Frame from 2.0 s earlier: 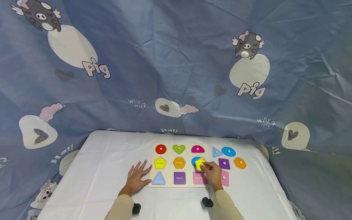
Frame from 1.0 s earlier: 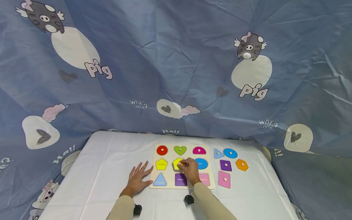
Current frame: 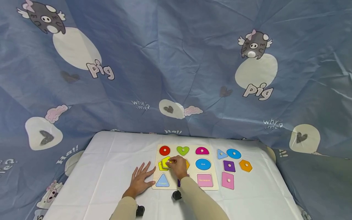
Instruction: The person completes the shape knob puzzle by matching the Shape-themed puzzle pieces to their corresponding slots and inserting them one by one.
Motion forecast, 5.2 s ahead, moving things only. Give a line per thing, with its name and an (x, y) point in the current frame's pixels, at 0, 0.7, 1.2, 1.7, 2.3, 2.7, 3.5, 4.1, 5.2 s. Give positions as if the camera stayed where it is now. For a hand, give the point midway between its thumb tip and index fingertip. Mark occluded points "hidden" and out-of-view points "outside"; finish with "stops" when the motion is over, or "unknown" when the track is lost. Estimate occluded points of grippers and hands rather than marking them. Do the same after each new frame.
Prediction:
right hand: (164, 162) (159, 164) (159, 164) (161, 164) (178, 161) (195, 158) (231, 161) (243, 165) (243, 165)

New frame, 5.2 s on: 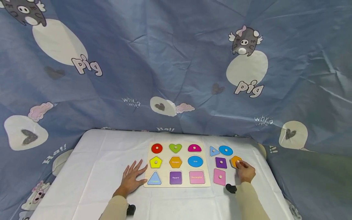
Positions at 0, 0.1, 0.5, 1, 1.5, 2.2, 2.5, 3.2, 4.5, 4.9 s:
orange hexagon puzzle piece: (237, 162) (236, 163) (232, 163) (220, 163) (206, 159) (187, 159) (182, 159) (176, 162) stops
right hand: (235, 162) (234, 162) (231, 163) (217, 161) (203, 158) (183, 157) (179, 158) (173, 161) (179, 158) (195, 152)

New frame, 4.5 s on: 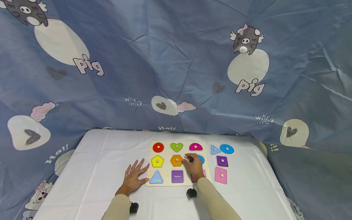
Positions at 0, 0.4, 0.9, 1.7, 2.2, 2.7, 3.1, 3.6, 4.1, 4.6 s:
blue oval puzzle piece: (227, 149) (227, 149) (227, 149) (226, 149) (226, 149) (229, 148) (225, 149) (217, 155) (209, 158) (201, 160)
right hand: (180, 157) (197, 151) (216, 149) (223, 149) (224, 149) (227, 148) (223, 149) (215, 155) (206, 158) (198, 160)

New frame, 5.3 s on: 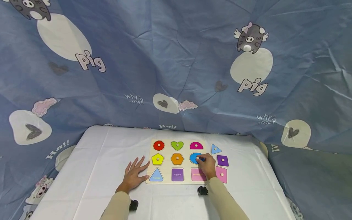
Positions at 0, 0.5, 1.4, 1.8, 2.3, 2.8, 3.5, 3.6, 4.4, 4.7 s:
light blue triangle puzzle piece: (215, 150) (215, 150) (215, 150) (215, 150) (214, 149) (215, 149) (211, 153) (210, 153) (202, 160) (197, 163)
right hand: (193, 158) (193, 158) (210, 149) (212, 148) (211, 148) (212, 148) (208, 152) (207, 153) (199, 160) (194, 163)

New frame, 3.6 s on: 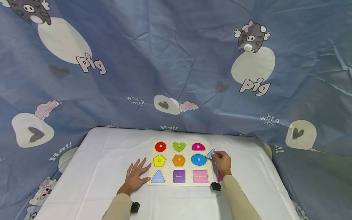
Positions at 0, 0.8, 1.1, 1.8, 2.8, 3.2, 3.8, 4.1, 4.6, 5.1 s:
light blue triangle puzzle piece: (212, 155) (204, 162) (198, 165) (183, 171) (164, 176) (159, 176) stops
right hand: (209, 154) (201, 161) (195, 164) (180, 170) (160, 176) (155, 176) (153, 176) (156, 176) (173, 168) (189, 164)

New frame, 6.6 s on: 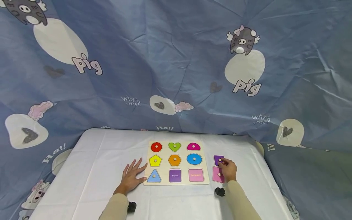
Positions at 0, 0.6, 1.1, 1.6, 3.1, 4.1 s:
purple square puzzle piece: (219, 161) (219, 160) (219, 160) (214, 163) (185, 171) (176, 174)
right hand: (217, 160) (216, 160) (216, 160) (211, 163) (182, 170) (172, 173)

